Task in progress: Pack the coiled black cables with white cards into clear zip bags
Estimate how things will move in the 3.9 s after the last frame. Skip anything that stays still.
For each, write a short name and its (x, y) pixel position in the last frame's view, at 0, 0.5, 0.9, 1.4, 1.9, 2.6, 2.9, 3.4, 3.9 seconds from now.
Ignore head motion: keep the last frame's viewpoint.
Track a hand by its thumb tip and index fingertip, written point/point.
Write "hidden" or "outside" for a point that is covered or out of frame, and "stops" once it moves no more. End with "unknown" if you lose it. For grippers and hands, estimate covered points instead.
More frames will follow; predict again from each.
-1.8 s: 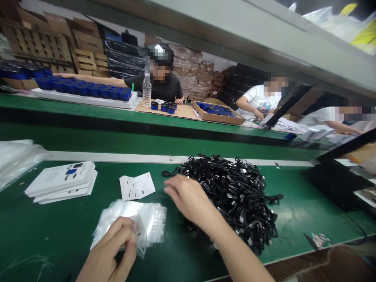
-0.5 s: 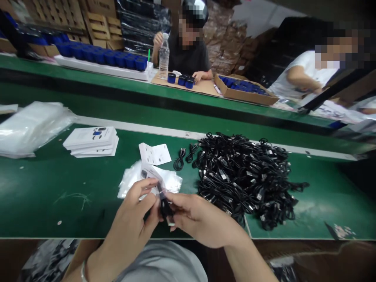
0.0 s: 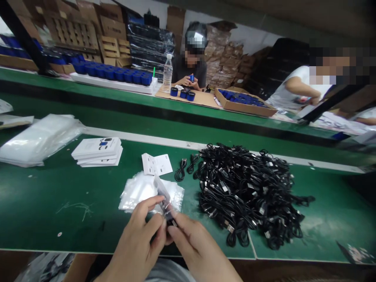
clear zip bag: (163, 200) (166, 234) (157, 221) (164, 221) (166, 218) (167, 222) (162, 221) (162, 216) (163, 225)
coiled black cable: (169, 216) (160, 238) (157, 226) (165, 222) (167, 220) (166, 226) (161, 226) (162, 230) (164, 229)
left hand: (158, 222)/(162, 229) (172, 234)/(169, 221) (165, 205)/(161, 211) (158, 201)/(155, 216) (154, 205)/(155, 212) (162, 209)/(163, 220) (156, 205)/(159, 206) (158, 216)/(163, 215) (163, 204)/(163, 215)
right hand: (168, 228)/(157, 222) (169, 219)/(170, 221) (173, 218)/(173, 214) (182, 206)/(181, 218) (185, 206)/(181, 214) (182, 209)/(178, 218) (170, 213)/(166, 212) (166, 223)/(174, 207) (173, 210)/(171, 221)

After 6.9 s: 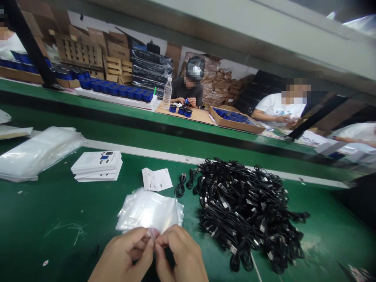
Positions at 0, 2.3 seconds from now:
white printed card: (98, 161) (158, 175)
right hand: (165, 243)/(158, 249) (158, 175)/(157, 178)

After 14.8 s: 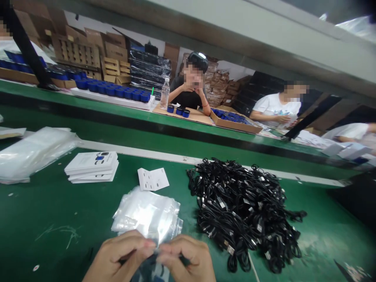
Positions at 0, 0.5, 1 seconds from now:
right hand: (157, 255)/(154, 262) (146, 235)/(149, 217) (161, 224)/(150, 226)

